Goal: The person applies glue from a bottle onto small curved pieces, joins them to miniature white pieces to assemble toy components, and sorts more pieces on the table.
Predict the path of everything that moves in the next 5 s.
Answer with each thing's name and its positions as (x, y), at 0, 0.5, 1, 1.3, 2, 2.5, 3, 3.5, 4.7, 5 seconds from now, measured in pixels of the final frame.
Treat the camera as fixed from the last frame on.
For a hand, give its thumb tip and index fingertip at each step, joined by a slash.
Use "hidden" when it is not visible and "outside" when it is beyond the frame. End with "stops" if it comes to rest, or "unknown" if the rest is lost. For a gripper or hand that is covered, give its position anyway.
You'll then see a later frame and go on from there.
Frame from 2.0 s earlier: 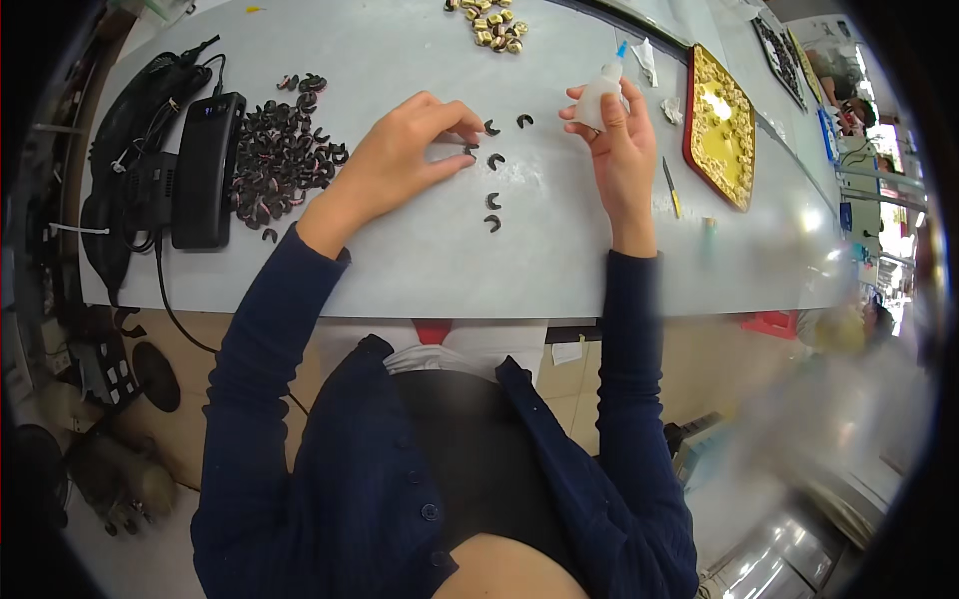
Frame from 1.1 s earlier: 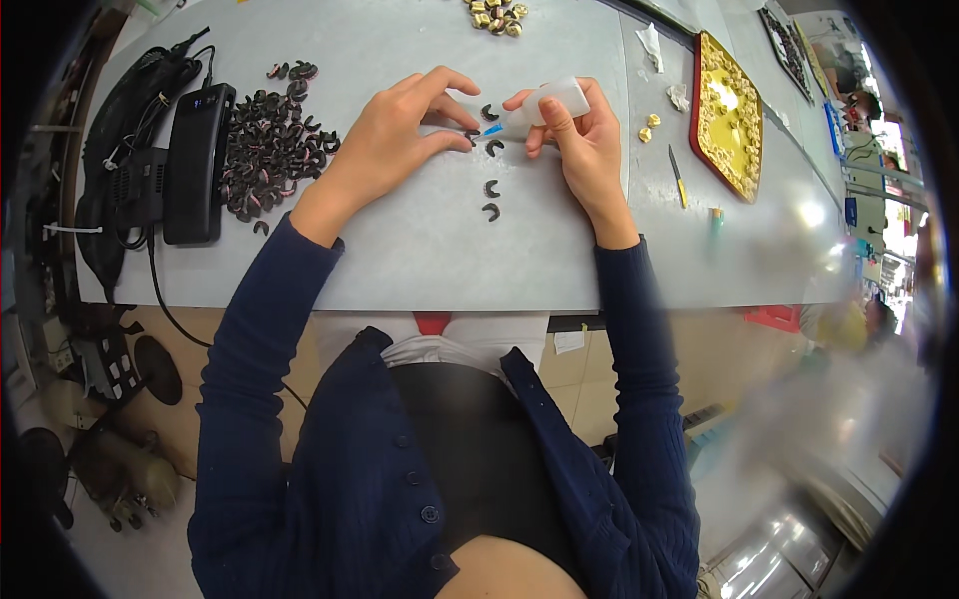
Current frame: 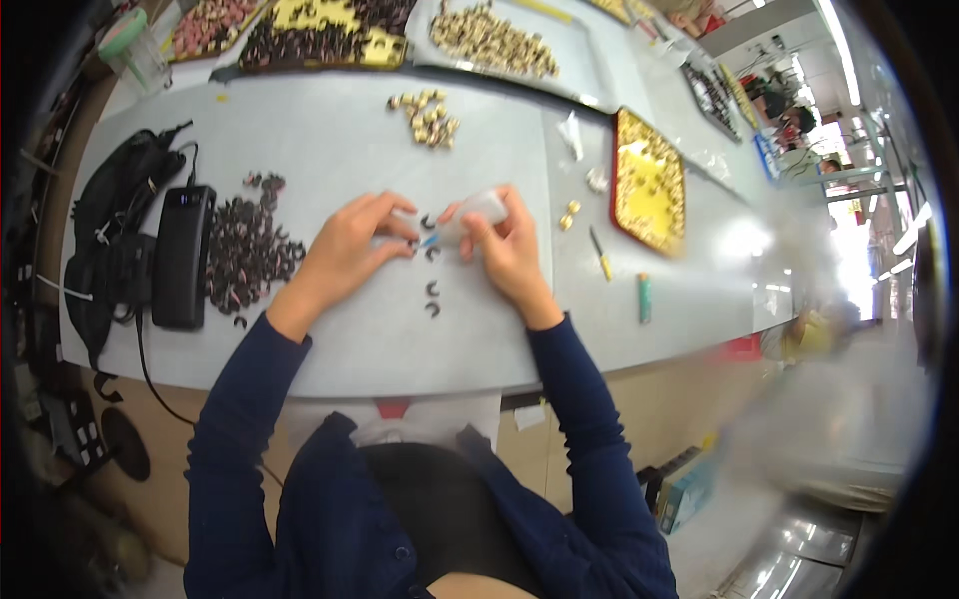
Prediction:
translucent glue bottle with blue needle tip: (472, 216) (496, 196) (475, 209) (475, 210) (476, 209) (509, 198) (402, 221) (373, 184) (483, 406) (481, 405)
green lighter: (644, 297) (644, 297) (644, 297) (644, 297) (644, 297) (644, 297) (644, 297) (644, 292) (505, 410) (503, 408)
left hand: (405, 250)/(410, 215) (404, 246)/(411, 208) (408, 244)/(409, 208) (406, 243)/(411, 207) (404, 243)/(409, 208) (415, 238)/(420, 186) (395, 219)/(421, 220) (381, 185)/(395, 179) (489, 415)/(480, 416) (487, 414)/(480, 415)
right hand: (466, 212)/(473, 208) (527, 179)/(495, 176) (484, 196)/(477, 194) (481, 197)/(474, 196) (477, 198)/(474, 197) (507, 208)/(512, 191) (416, 254)/(415, 235) (641, 289)/(650, 288) (524, 398)/(498, 416) (526, 398)/(498, 412)

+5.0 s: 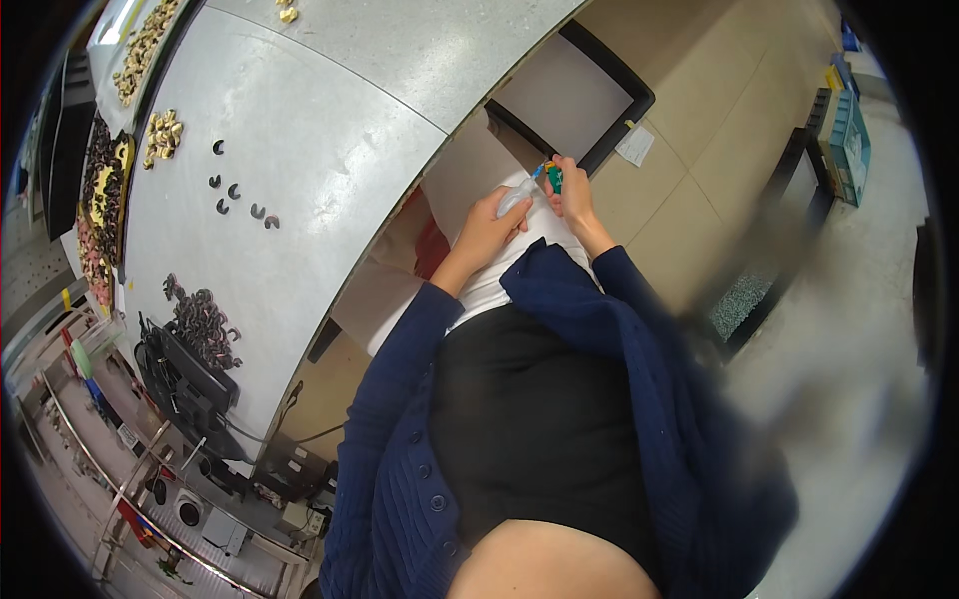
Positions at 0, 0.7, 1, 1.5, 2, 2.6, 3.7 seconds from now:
green lighter: (554, 177) (558, 179) (563, 177) (568, 178) stops
right hand: (565, 148)/(552, 185) (564, 152)/(552, 192) (571, 147)/(556, 191) (580, 149)/(561, 189) (592, 153)/(566, 185) stops

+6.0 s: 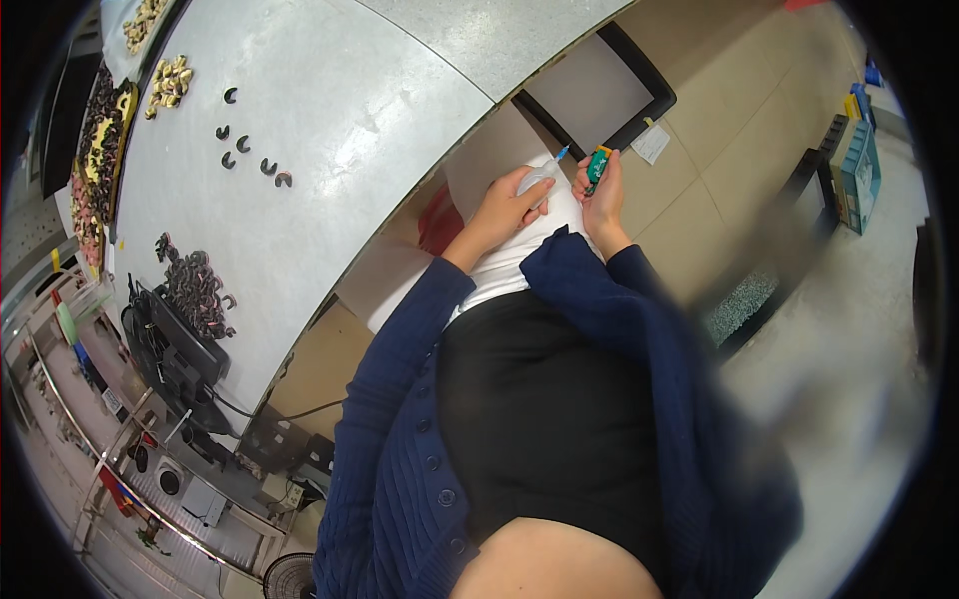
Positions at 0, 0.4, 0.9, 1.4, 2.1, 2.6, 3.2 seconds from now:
translucent glue bottle with blue needle tip: (536, 178) (503, 172) (520, 209) (252, 152) (188, 111) (209, 17) (231, 30)
green lighter: (596, 168) (628, 197) (719, 119) outside outside stops
left hand: (549, 181)/(553, 187) (507, 167)/(523, 166) (531, 222)/(534, 195) (272, 164)/(244, 117) (209, 111)/(199, 98) (256, 151)/(214, 133) (247, 157)/(216, 141)
right hand: (619, 151)/(584, 164) (658, 169)/(636, 184) (705, 112)/(706, 103) outside (213, 51)/(186, 39) (199, 21)/(201, 28) (203, 12)/(220, 27)

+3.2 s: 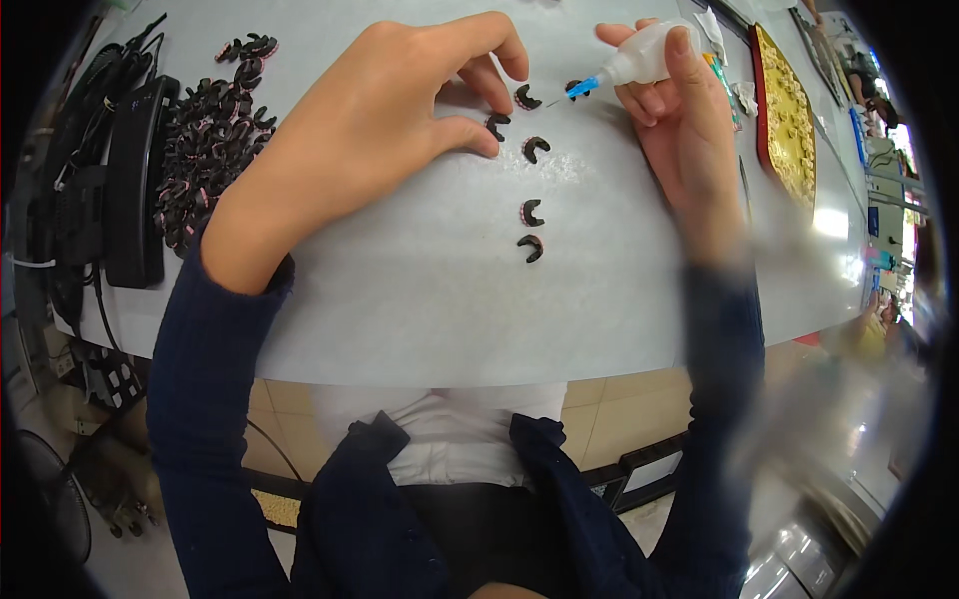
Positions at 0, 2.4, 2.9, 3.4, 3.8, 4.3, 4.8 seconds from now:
translucent glue bottle with blue needle tip: (647, 54) (630, 63) (623, 56) (649, 52) stops
left hand: (495, 141)/(509, 83) (521, 147)/(525, 88) (509, 123)/(515, 66) (518, 147)/(520, 93) unknown
right hand: (694, 34)/(633, 28) (645, 36)/(603, 23) (637, 25)/(616, 37) (668, 19)/(639, 33) (659, 20)/(635, 34) stops

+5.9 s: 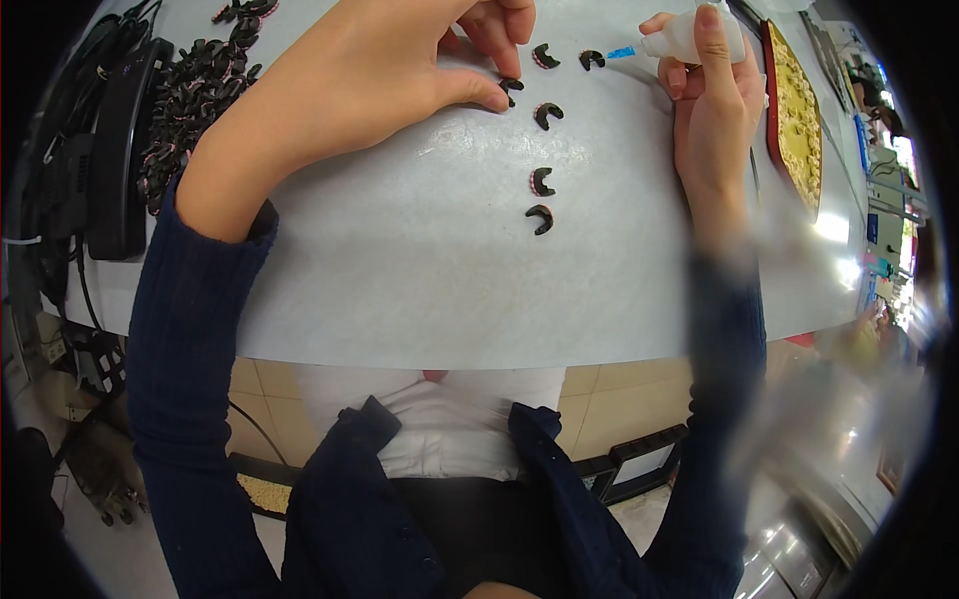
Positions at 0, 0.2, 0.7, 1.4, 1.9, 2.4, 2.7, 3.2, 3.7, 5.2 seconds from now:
translucent glue bottle with blue needle tip: (692, 37) (693, 39) (703, 42) (701, 42) (705, 41) (699, 41) (690, 40) (697, 40) (704, 40) (716, 38)
small black curved toy gum piece: (590, 58) (590, 58) (596, 57) (598, 60) (601, 60) (599, 72) (593, 77) (594, 72) (596, 68) (565, 70)

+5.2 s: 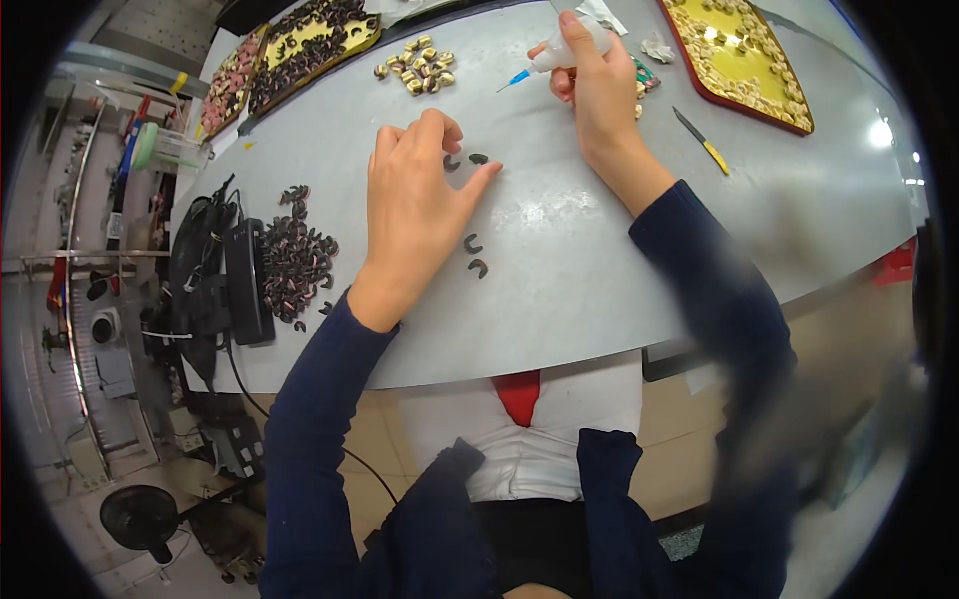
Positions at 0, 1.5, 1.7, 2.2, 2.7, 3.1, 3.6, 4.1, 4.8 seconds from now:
translucent glue bottle with blue needle tip: (571, 46) (564, 59) (563, 61) (559, 64) (512, 106) (496, 122) (495, 122) (493, 132) (489, 148)
small black curved toy gum piece: (478, 159) (512, 140) (512, 140) (512, 140) (512, 140) hidden hidden hidden hidden
left hand: (481, 170)/(453, 143) (416, 138)/(405, 134) (413, 138)/(403, 129) (415, 135)/(407, 131) (407, 130)/(400, 129) (379, 149)/(376, 116) (372, 159)/(370, 113) (373, 159)/(372, 111) unknown
right hand: (565, 13)/(561, 34) (543, 27)/(554, 37) (538, 30)/(547, 38) (534, 25)/(547, 39) (481, 68)/(503, 82) (462, 98)/(490, 100) (460, 97)/(488, 98) unknown

